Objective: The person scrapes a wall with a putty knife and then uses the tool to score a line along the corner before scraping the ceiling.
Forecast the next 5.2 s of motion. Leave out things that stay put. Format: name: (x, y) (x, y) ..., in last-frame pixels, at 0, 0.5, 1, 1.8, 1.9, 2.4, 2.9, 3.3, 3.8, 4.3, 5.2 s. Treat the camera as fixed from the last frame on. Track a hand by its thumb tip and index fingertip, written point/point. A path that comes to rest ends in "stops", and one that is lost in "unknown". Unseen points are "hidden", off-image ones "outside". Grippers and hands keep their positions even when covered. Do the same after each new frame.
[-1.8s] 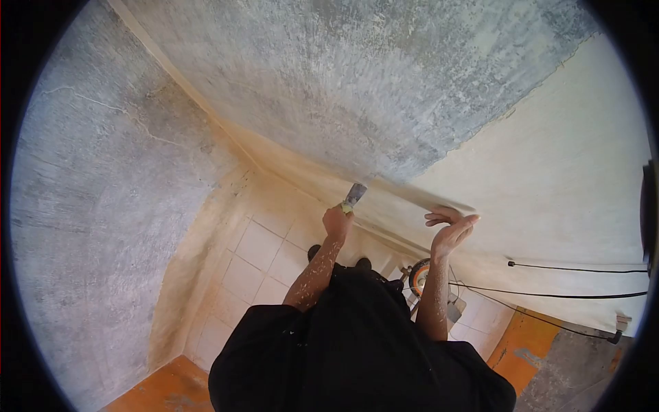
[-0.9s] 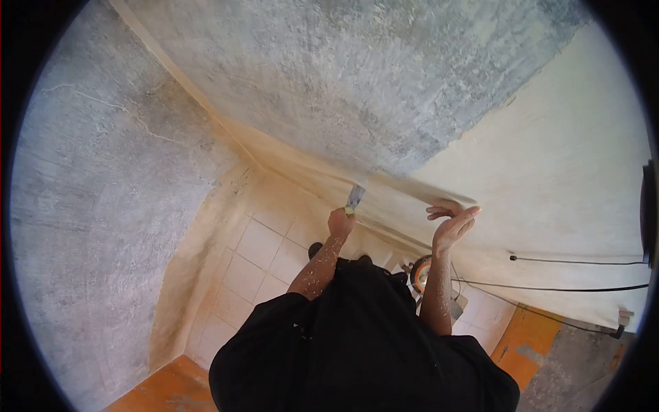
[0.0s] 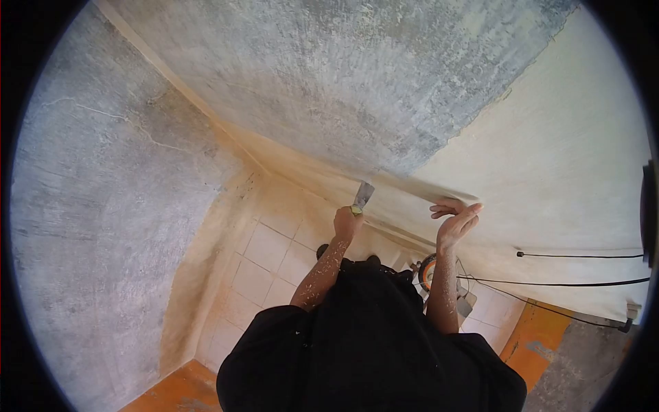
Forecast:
putty knife with yellow handle: (361, 199) (349, 191) (346, 196) (345, 188) (343, 188) (340, 185) (339, 189) (347, 188) (346, 189) (347, 191) (361, 197)
left hand: (359, 213)/(355, 213) (350, 203)/(346, 206) (341, 208)/(338, 210) (340, 191)/(334, 203) (339, 191)/(332, 205) (340, 187)/(331, 204) (338, 192)/(329, 209) (342, 189)/(334, 203) (343, 191)/(336, 207) (340, 193)/(332, 207) (358, 199)/(350, 207)
right hand: (482, 207)/(439, 203) (482, 206)/(439, 204) (478, 202)/(438, 205) (474, 201)/(437, 204) (473, 198)/(439, 205) (473, 193)/(440, 201) (472, 194)/(442, 204) (471, 195)/(439, 201) (471, 195)/(439, 202) (471, 193)/(438, 199) (477, 195)/(438, 195)

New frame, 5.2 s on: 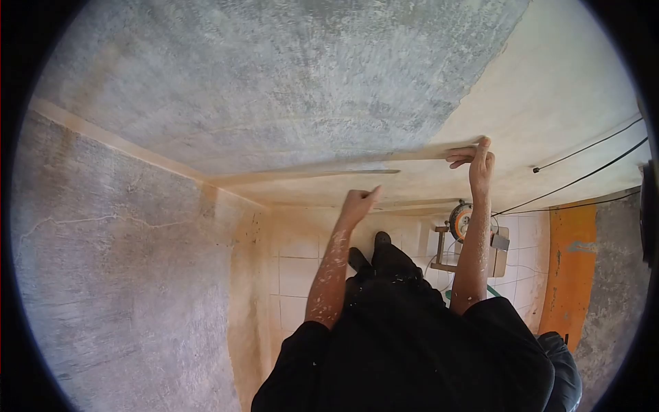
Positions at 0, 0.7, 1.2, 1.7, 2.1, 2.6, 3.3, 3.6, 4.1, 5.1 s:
putty knife with yellow handle: (380, 186) (385, 186) (360, 185) (356, 181) (376, 183) (362, 183) (372, 183) (372, 184) (383, 184) (375, 190)
left hand: (379, 189)/(373, 200) (380, 189)/(371, 202) (362, 187)/(360, 205) (355, 185)/(350, 205) (371, 186)/(362, 201) (363, 186)/(357, 202) (367, 189)/(359, 203) (365, 189)/(357, 203) (377, 190)/(368, 202) (382, 200)/(377, 206)

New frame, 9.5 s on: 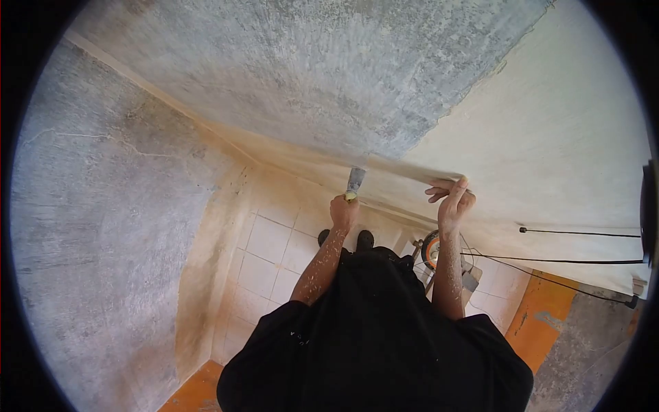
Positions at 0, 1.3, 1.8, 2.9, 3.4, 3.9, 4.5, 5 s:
putty knife with yellow handle: (354, 184) (370, 175) (354, 178) (353, 180) (354, 182) (353, 180) (358, 183) (350, 181)
left hand: (354, 198)/(352, 201) (370, 184)/(367, 187) (355, 189)/(351, 194) (352, 195)/(348, 197) (354, 193)/(352, 194) (353, 197)/(351, 195) (355, 196)/(353, 193) (350, 194)/(347, 195)
right hand: (464, 177)/(433, 187) (466, 176)/(433, 185) (477, 181)/(434, 182) stops

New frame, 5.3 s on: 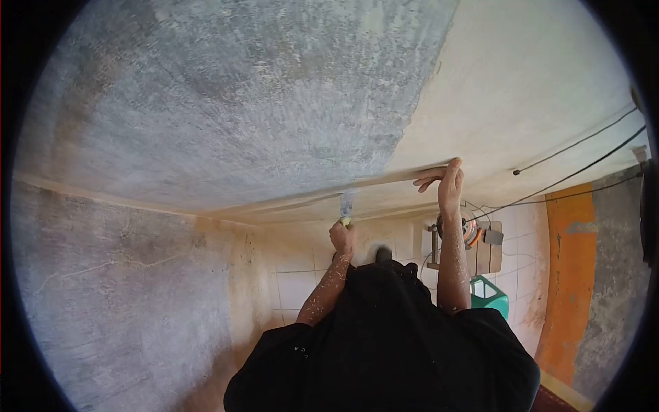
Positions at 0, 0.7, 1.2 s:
left hand: (350, 219)/(348, 219) (364, 209)/(344, 208) (266, 189)/(265, 190)
right hand: (457, 158)/(421, 175) (339, 223)/(340, 213) (340, 218)/(345, 228)

